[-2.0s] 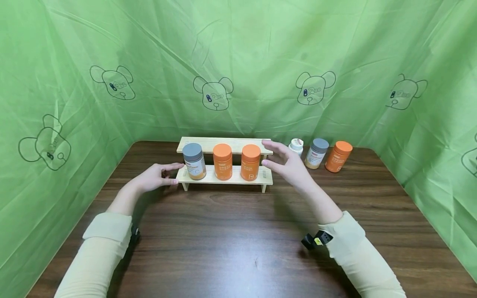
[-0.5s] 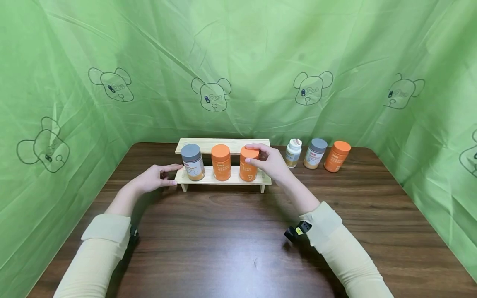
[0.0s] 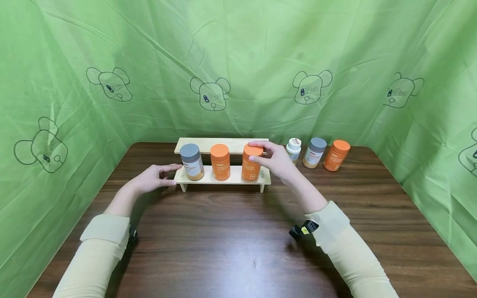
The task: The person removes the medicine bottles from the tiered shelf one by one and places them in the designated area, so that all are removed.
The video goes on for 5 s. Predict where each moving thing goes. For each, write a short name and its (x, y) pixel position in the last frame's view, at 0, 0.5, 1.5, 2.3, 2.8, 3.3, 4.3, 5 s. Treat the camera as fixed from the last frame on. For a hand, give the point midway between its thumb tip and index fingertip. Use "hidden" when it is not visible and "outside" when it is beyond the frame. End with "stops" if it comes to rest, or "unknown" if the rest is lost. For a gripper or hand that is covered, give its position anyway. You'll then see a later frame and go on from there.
orange medicine bottle: (252, 162) (261, 162) (294, 164) (296, 172) stops
right hand: (248, 151) (259, 151) (296, 152) (298, 163) (298, 164) (298, 159) (289, 148) (258, 143)

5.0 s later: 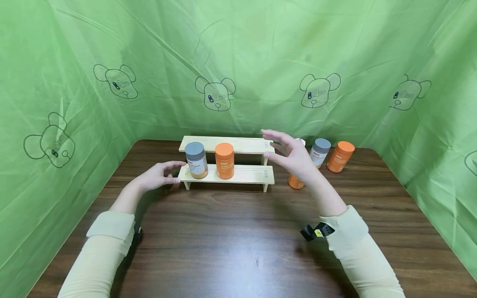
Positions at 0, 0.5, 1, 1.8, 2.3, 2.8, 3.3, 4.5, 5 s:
orange medicine bottle: (224, 161) (224, 161) (224, 161) (225, 162) (226, 160) (230, 156) (240, 150) (285, 146) (303, 149)
right hand: (264, 143) (239, 146) (226, 152) (220, 152) (220, 151) (226, 145) (236, 139) (286, 133) (306, 137)

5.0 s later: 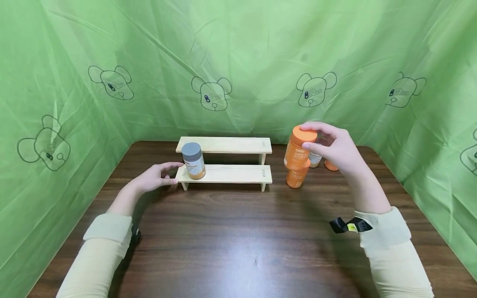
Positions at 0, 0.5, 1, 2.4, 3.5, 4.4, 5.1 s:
orange medicine bottle: (300, 148) (320, 152) (329, 160) (321, 173) stops
right hand: (303, 136) (324, 141) (333, 150) (327, 161) (306, 142) (246, 136) (202, 144)

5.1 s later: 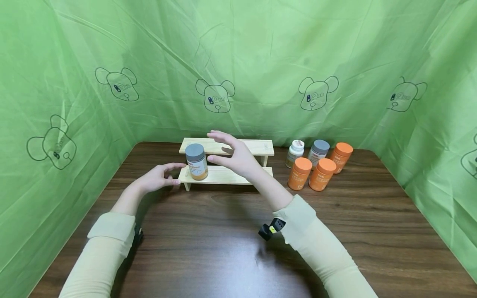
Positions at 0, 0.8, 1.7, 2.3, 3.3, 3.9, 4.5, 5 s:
gray-capped medicine bottle: (197, 161) (197, 161) (197, 162) (201, 158) (226, 146) (252, 144) (284, 143) (317, 142)
right hand: (206, 145) (196, 147) (189, 152) (194, 147) (223, 134) (252, 130) (287, 127) (324, 128)

